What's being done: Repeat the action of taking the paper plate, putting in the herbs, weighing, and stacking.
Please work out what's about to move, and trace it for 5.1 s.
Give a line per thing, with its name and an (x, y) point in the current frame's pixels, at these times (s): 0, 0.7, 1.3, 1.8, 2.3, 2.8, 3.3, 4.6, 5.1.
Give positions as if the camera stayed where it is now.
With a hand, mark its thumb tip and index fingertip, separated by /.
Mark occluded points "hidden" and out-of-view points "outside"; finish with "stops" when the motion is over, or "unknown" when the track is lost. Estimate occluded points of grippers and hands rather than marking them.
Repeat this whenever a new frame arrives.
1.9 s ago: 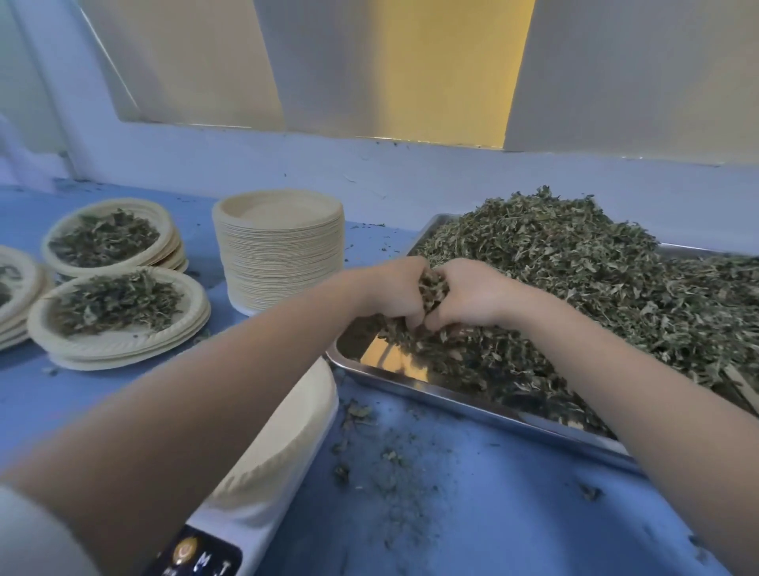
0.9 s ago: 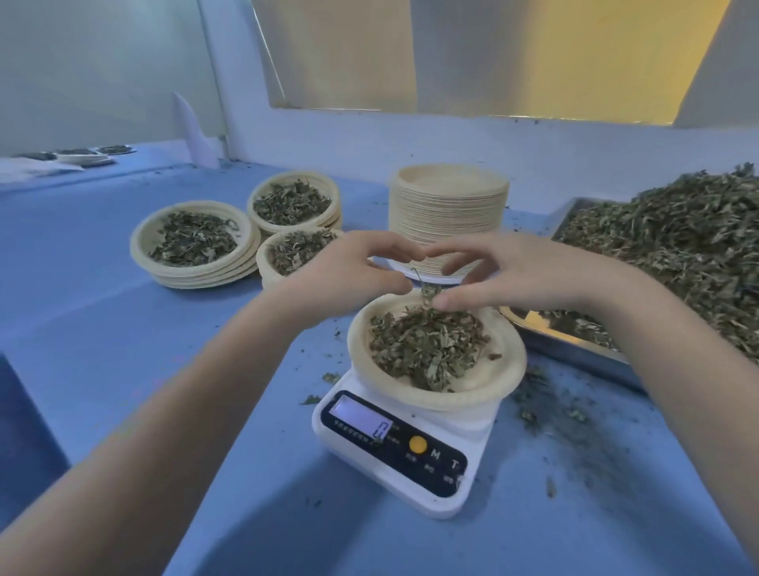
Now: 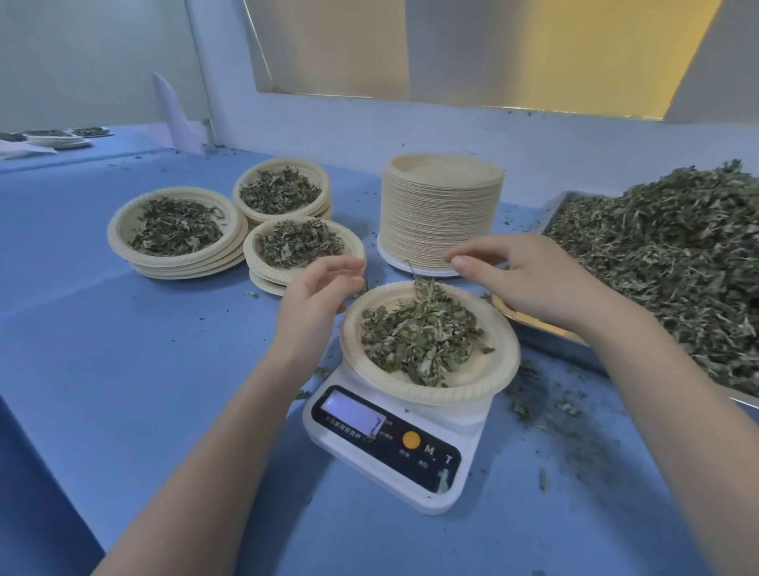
beige paper plate: (429, 341) (375, 264) (304, 243) stops
handful of dried herbs: (421, 336) (366, 255) (298, 234) (305, 234) stops
beige paper plate: (444, 172) (444, 172) (444, 172) (444, 172) (444, 172) (443, 170) (456, 132) (421, 335) (416, 336)
left hand: (357, 279)/(368, 263) (335, 226)/(319, 212) (271, 228)/(249, 223) (262, 214)/(234, 198) (406, 144)/(395, 129) (389, 168)/(385, 170) (403, 132)/(410, 144) (366, 289)/(342, 248) (373, 299)/(380, 251)
right hand: (444, 262)/(433, 255) (424, 318)/(401, 203) (345, 240)/(340, 234) (358, 227)/(353, 209) (421, 148)/(404, 128) (482, 179)/(481, 184) (499, 139)/(502, 118) (463, 299)/(468, 244) (440, 302)/(435, 256)

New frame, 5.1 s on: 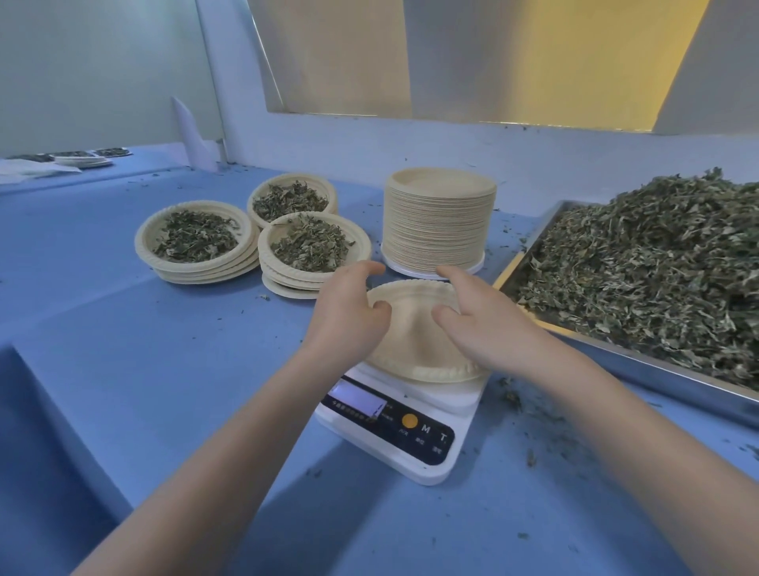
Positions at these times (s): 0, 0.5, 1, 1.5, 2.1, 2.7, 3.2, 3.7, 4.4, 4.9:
handful of dried herbs: hidden hidden hidden hidden hidden hidden (691, 355) (651, 302) (572, 239) (431, 320)
left hand: (376, 297)/(382, 254) (453, 278)/(475, 244) (359, 263)/(372, 244) (333, 291)/(346, 267) (530, 262)/(538, 239) (667, 384)/(631, 296) (705, 384)/(670, 320) (651, 312)/(627, 261) (552, 242)/(568, 223) (421, 282)/(434, 248)
right hand: (436, 299)/(432, 258) (453, 337)/(465, 262) (427, 441)/(427, 288) (414, 410)/(424, 271) (508, 350)/(514, 256) (699, 395)/(698, 329) (696, 395)/(701, 327) (645, 326)/(644, 278) (567, 243)/(567, 202) (428, 287)/(430, 260)

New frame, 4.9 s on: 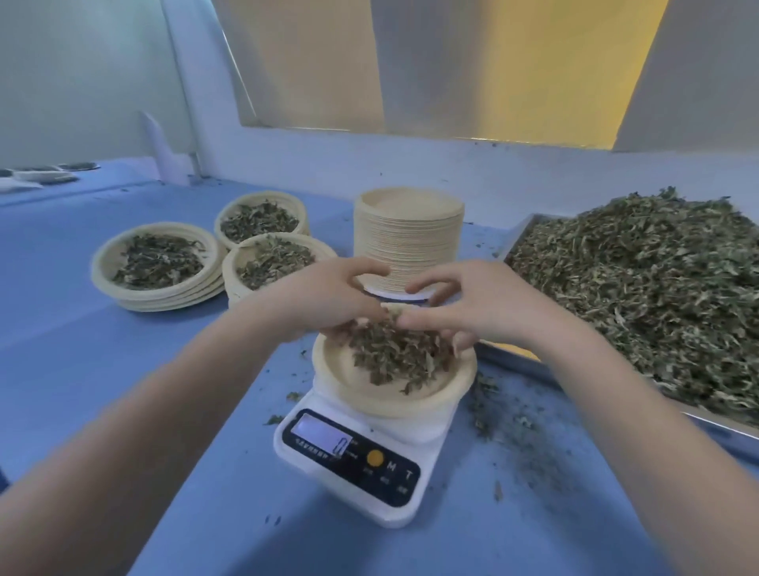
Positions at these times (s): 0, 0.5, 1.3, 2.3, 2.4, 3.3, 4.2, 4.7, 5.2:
beige paper plate: (395, 362) (395, 362) (395, 362) (286, 243) (286, 254) stops
handful of dried herbs: (397, 348) (393, 350) (393, 350) (288, 238) (287, 248) (281, 253) stops
beige paper plate: (409, 204) (409, 204) (409, 204) (409, 204) (409, 204) (409, 204) (414, 192) (415, 155) (391, 351)
left hand: (386, 310)/(400, 274) (351, 270)/(362, 260) (331, 305)/(336, 296) (234, 232)/(238, 230) (229, 245)/(231, 242) (335, 224)/(341, 192) (367, 193)/(366, 198) (341, 149)/(350, 148) (326, 345)/(319, 287)
right hand: (391, 318)/(394, 288) (396, 279)/(394, 281) (428, 377)/(407, 281) (345, 254)/(347, 224) (341, 254)/(334, 232) (363, 217)/(354, 188) (459, 193)/(456, 184) (474, 168)/(488, 146) (439, 349)/(447, 337)

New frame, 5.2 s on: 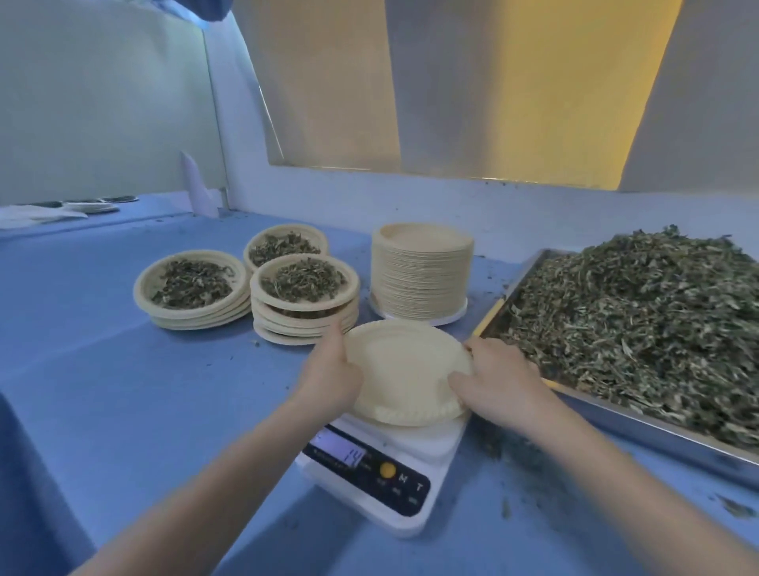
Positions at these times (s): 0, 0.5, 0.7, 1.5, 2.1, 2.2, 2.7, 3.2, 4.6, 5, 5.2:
handful of dried herbs: hidden hidden hidden hidden hidden hidden (506, 349) (497, 295) (400, 371) stops
left hand: (344, 364)/(339, 310) (330, 314)/(335, 310) (332, 322)/(346, 322) (342, 327)/(358, 338) (345, 328)/(357, 344) (344, 328)/(356, 343) (339, 327)/(350, 339) (335, 324)/(345, 331) (349, 328)/(333, 309) (537, 315)/(547, 293) (575, 338)/(582, 321)
right hand: (450, 371)/(457, 361) (434, 327)/(438, 317) (434, 325)/(435, 319) (496, 354)/(525, 316) (486, 349)/(513, 320) (486, 345)/(517, 300) (486, 369)/(495, 340) (476, 298)/(475, 283) (383, 329)/(376, 312) (523, 346)/(520, 329) (575, 402)/(585, 378)

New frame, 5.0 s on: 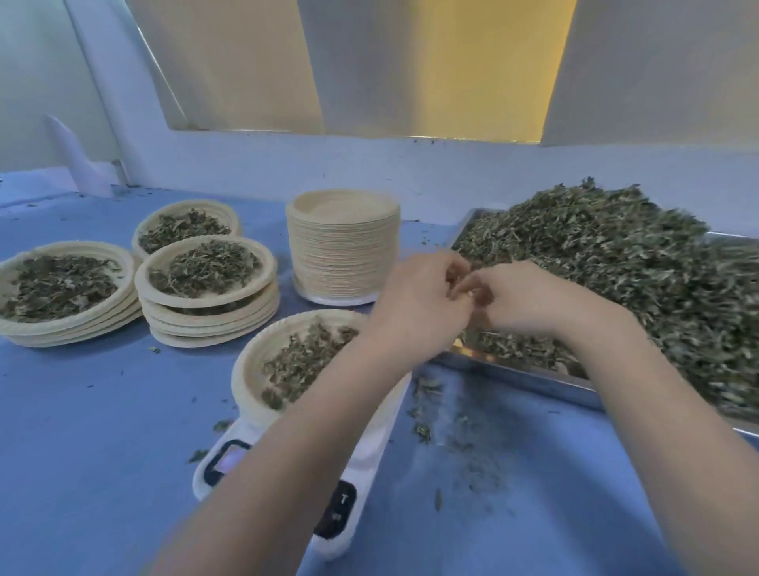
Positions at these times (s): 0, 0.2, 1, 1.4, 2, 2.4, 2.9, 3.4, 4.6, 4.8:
beige paper plate: (302, 368) (302, 368) (302, 368) (302, 368) (302, 368) (302, 368) (302, 368) (302, 368) (61, 353) (29, 389)
handful of dried herbs: (302, 362) (302, 362) (302, 362) (302, 362) (302, 362) (302, 362) (302, 362) (302, 362) (67, 347) (44, 381)
pinch of dried herbs: hidden (526, 344) (391, 261) (348, 275) hidden hidden hidden hidden hidden hidden
left hand: (462, 286)/(472, 261) (502, 305)/(509, 285) (371, 279)/(394, 270) (298, 290)/(323, 269) (277, 302)/(297, 290) (268, 303)/(285, 293) (266, 302)/(282, 294) (259, 305)/(273, 296) outside outside
right hand: (452, 319)/(450, 299) (506, 367)/(515, 340) (379, 275)/(370, 268) (318, 280)/(315, 285) (344, 279)/(347, 283) (362, 278)/(364, 283) (350, 281)/(353, 287) (391, 315)/(393, 315) (172, 351)/(137, 332) (133, 366)/(140, 370)

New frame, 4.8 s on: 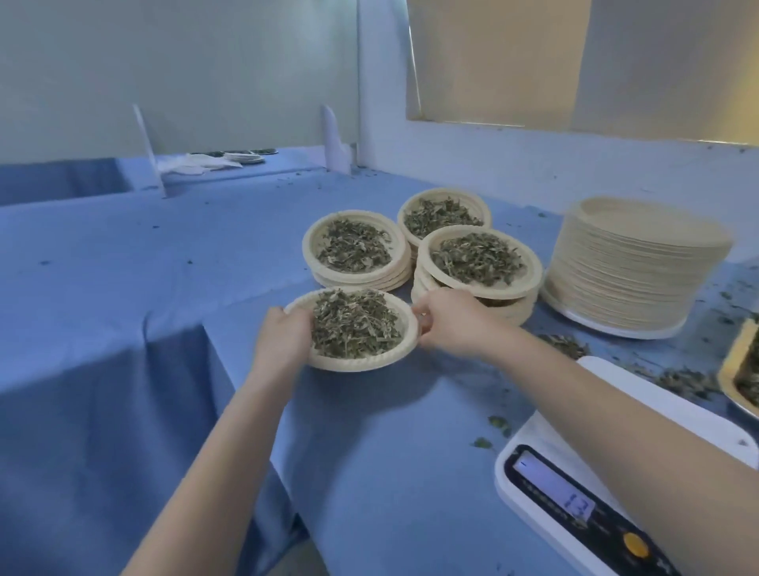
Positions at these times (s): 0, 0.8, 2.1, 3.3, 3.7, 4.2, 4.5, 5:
beige paper plate: (652, 224) (652, 224) (667, 200) (633, 408) (638, 412) (679, 419) stops
left hand: (305, 305)/(305, 312) (390, 269)/(390, 241) (588, 201)/(575, 207) (557, 367)/(531, 335) (542, 358)/(533, 345) (534, 362)/(535, 358) (706, 335)/(691, 295) outside
right hand: (417, 333)/(417, 338) (469, 294)/(451, 296) (732, 220)/(748, 207) (704, 392)/(713, 409) (700, 379)/(698, 374) (737, 535)/(681, 365) outside/(754, 331) outside

